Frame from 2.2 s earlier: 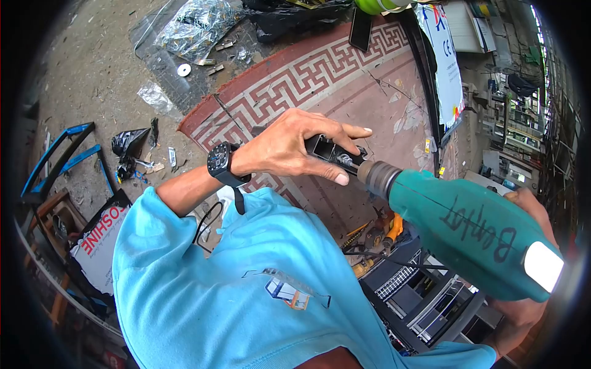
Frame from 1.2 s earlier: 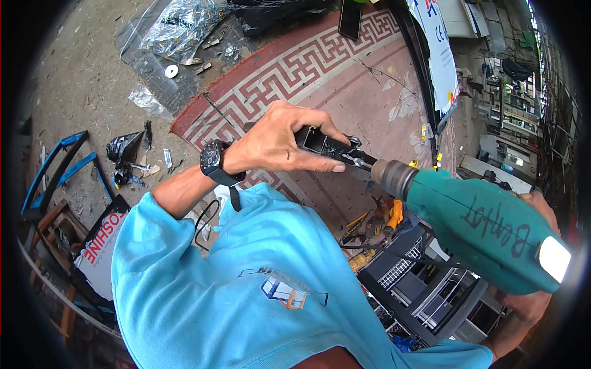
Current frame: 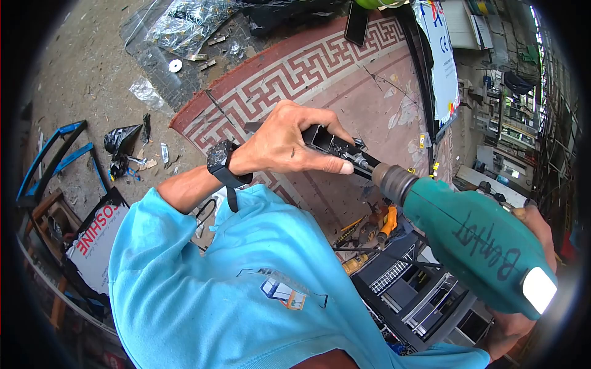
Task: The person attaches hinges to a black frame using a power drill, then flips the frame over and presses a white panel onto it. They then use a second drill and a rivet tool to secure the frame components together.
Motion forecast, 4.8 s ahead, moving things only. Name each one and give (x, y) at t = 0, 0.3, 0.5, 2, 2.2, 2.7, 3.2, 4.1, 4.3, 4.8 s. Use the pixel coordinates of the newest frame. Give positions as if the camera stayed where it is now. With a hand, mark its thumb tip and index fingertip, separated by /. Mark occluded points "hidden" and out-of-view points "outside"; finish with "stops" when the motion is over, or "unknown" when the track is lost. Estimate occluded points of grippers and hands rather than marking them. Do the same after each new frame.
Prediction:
green power drill: (469, 240) (465, 236) (458, 233) (470, 232) (466, 224) (458, 224) (469, 229) (459, 224) (457, 230) (489, 300)
black frame with white panel: (340, 150) (335, 155) (331, 152) (335, 152) (330, 149) (330, 147) (333, 152) (333, 149) (333, 151) (389, 177)
left hand: (345, 170)/(343, 145) (338, 175)/(340, 151) (334, 175)/(340, 150) (337, 172)/(347, 147) (338, 170)/(348, 145) (336, 172)/(345, 146) (334, 172)/(344, 149) (334, 168)/(345, 145) (333, 171)/(344, 148) (340, 160)/(347, 132)
right hand: (492, 263)/(528, 205) (479, 258)/(513, 196) (475, 264)/(506, 197) (493, 253)/(519, 194) (493, 251)/(521, 187) (480, 255)/(515, 187) (489, 276)/(513, 195) (488, 244)/(507, 193) (482, 257)/(517, 193) (474, 338)/(512, 294)

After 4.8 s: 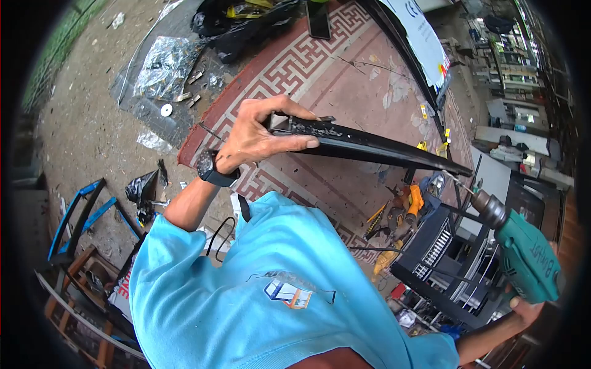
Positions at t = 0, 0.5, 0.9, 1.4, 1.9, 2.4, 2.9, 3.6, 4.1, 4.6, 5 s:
green power drill: (525, 254) (364, 241) (362, 216) (362, 221) stops
black frame with white panel: (365, 148) (374, 149) (356, 124) (350, 136) (364, 157) (367, 167) (366, 159) (397, 182) (396, 199) (408, 217) (371, 197)
left hand: (310, 145)/(308, 118) (287, 138)/(279, 106) (250, 103)/(256, 84) (253, 145)/(259, 114) (292, 160)/(283, 140) (180, 80)/(180, 79) (166, 65)/(166, 64) (241, 133)/(242, 125) (251, 210)/(251, 195) (304, 204)/(304, 199) (291, 180)/(291, 176)
right hand: (514, 302)/(550, 239) (343, 258)/(371, 240) (343, 232)/(369, 219) (378, 223)/(383, 211) (439, 212)/(444, 207) (426, 166)/(419, 158) (426, 160)/(419, 153) (420, 185)/(414, 186) (417, 217)/(412, 221) (425, 244)/(430, 243) (395, 223)/(395, 220)

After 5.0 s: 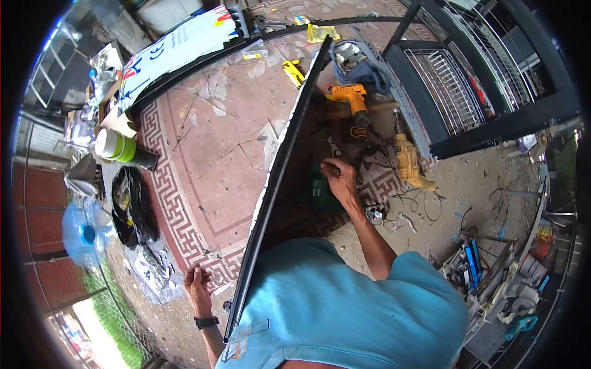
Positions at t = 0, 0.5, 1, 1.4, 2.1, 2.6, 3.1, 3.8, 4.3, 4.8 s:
black frame with white panel: (282, 180) (282, 180) (282, 180) (282, 180) (282, 180) (282, 180) (282, 180) (282, 180) (295, 187) (216, 160)
yellow hand rivet gun: (295, 74) (295, 74) (326, 48) (399, 98) (289, 239) (288, 238) (289, 235) (295, 232) (299, 176) (311, 177)
small metal rivet: hidden hidden (185, 282) (164, 235) (233, 225) (234, 221) (243, 209) (269, 200) (209, 224) (160, 244)
left hand: (196, 270)/(197, 266) (205, 290)/(205, 285) (187, 288)/(184, 281) (160, 230)/(163, 228) (225, 225)/(226, 201) (217, 211)/(218, 191) (232, 205)/(230, 189) (222, 246)/(221, 214) (242, 314)/(229, 302) (149, 254)/(145, 247)
right hand: (323, 166)/(323, 162) (314, 97)/(312, 88) (334, 60)/(334, 54) (399, 102)/(397, 99) (303, 251)/(290, 214) (302, 253)/(287, 214) (311, 246)/(287, 209) (305, 246)/(292, 216) (328, 191)/(295, 155) (327, 179)/(307, 153)

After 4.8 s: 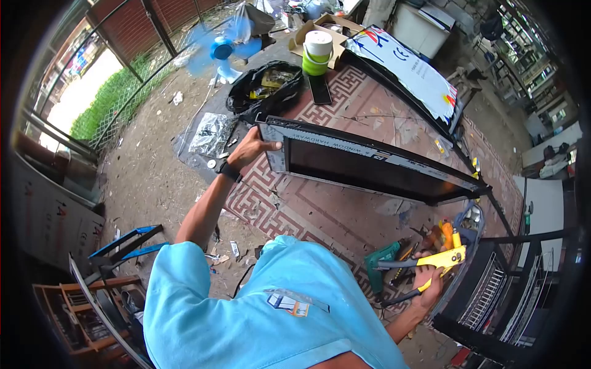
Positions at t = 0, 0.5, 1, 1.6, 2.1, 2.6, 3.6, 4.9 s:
black frame with white panel: (365, 166) (360, 164) (364, 165) (376, 167) (384, 174) (345, 170) (360, 166) (357, 167)
yellow hand rivet gun: (440, 261) (342, 165) (287, 124) (285, 112) (288, 105) (295, 109) (280, 112) (285, 113)
small metal rivet: (353, 177) (307, 133) (252, 117) hidden hidden hidden hidden hidden
left hand: (282, 145)/(280, 136) (297, 127)/(263, 106) (294, 115)/(260, 109) (295, 110)/(260, 104) (297, 108)/(265, 102) (300, 109)/(265, 101) (295, 116)/(263, 104) (292, 105)/(266, 98)
right hand: (445, 270)/(442, 248) (348, 166)/(345, 151) (271, 106)/(282, 111) (267, 106)/(284, 102) (277, 121)/(295, 122) (287, 132)/(294, 128) (271, 130)/(285, 131) (278, 129)/(288, 126)

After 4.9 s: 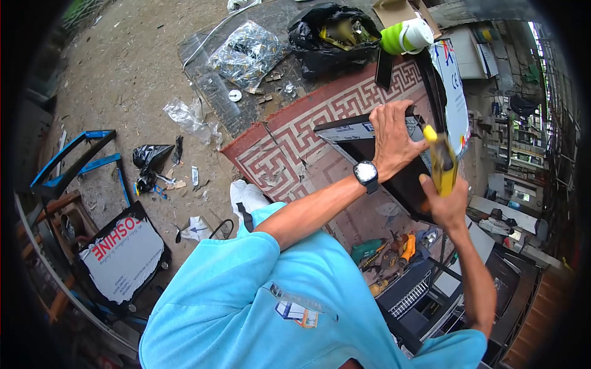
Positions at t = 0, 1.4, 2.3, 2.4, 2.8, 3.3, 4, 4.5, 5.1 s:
yellow hand rivet gun: (442, 166) (473, 204) (468, 205) (470, 208) (469, 206) (469, 206) (467, 203) (468, 206) (464, 210)
small metal rivet: hidden hidden hidden (491, 183) (486, 187) (488, 190) (488, 191) (480, 183) (458, 198)
left hand: (429, 136)/(410, 103) (249, 61)/(241, 59) (490, 166)/(484, 159) (492, 183)/(486, 179) (489, 189)/(484, 183) (490, 189)/(487, 186) (491, 199)/(488, 191) (508, 200)/(499, 193) (496, 207)/(499, 190)
right hand: (427, 176)/(435, 178) (468, 203)/(484, 205) (459, 221)/(477, 213) (462, 220)/(483, 212) (463, 216)/(484, 210) (463, 214)/(484, 211) (461, 211)/(486, 208) (461, 208)/(487, 212) (456, 205)/(480, 216)

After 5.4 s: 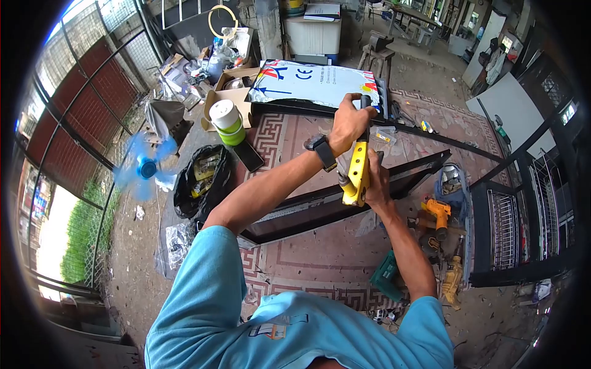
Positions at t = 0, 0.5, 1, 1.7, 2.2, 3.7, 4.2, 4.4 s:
black frame with white panel: (319, 208) (319, 208) (319, 208) (317, 206) (286, 216) (242, 231) (210, 241) (210, 241)
yellow hand rivet gun: (357, 170) (373, 163) (366, 177) (387, 104) (226, 225) (216, 231) (225, 223) (221, 226)
small metal rivet: (339, 173) (374, 168) (358, 164) (267, 200) (200, 226) hidden hidden hidden
left hand: (374, 111)/(360, 96) (376, 105)/(359, 92) (373, 131)/(364, 116) (222, 231)/(207, 211) (224, 237)/(221, 221) (222, 234)/(216, 219) (259, 289)/(250, 299) (268, 286)/(264, 294)
right hand: (347, 176)/(368, 148) (355, 167)/(373, 145) (352, 174)/(369, 154) (359, 113)/(391, 92) (213, 223)/(226, 213) (207, 240)/(213, 216) (228, 247)/(236, 238) (215, 244)/(233, 241)

